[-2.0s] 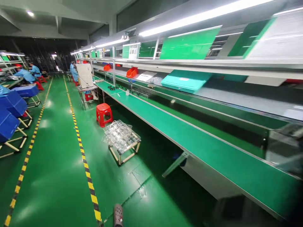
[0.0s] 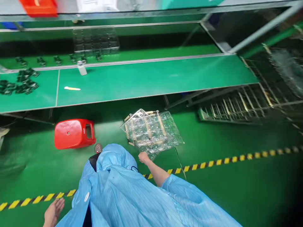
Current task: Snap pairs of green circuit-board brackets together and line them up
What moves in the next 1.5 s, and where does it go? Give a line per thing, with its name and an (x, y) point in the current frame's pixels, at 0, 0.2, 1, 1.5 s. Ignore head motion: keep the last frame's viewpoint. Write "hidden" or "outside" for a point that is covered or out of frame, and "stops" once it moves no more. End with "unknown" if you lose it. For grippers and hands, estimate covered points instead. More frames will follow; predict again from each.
clear plastic tray: (156, 132) (156, 132) (160, 129) (149, 137)

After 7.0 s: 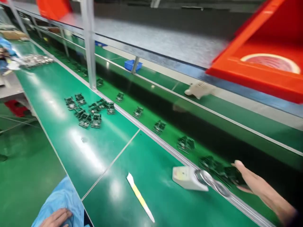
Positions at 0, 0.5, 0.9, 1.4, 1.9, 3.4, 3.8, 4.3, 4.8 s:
white and yellow cleaning stick: (140, 197) (140, 197) (140, 197) (140, 197) outside outside stops
green circuit-board bracket: hidden hidden hidden (91, 187) (92, 183) (112, 198) (121, 200) (101, 192) (101, 195)
green circuit-board bracket: hidden hidden hidden (107, 195) (107, 195) (115, 218) outside (117, 222) (112, 216)

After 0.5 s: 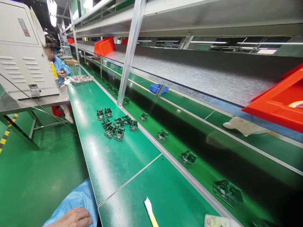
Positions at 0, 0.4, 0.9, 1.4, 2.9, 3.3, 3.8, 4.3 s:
white and yellow cleaning stick: (152, 215) (152, 215) (152, 215) outside outside stops
green circuit-board bracket: hidden hidden (108, 201) (109, 197) (130, 221) (140, 225) (116, 212) (118, 214)
green circuit-board bracket: hidden hidden (121, 218) (121, 218) outside outside outside outside

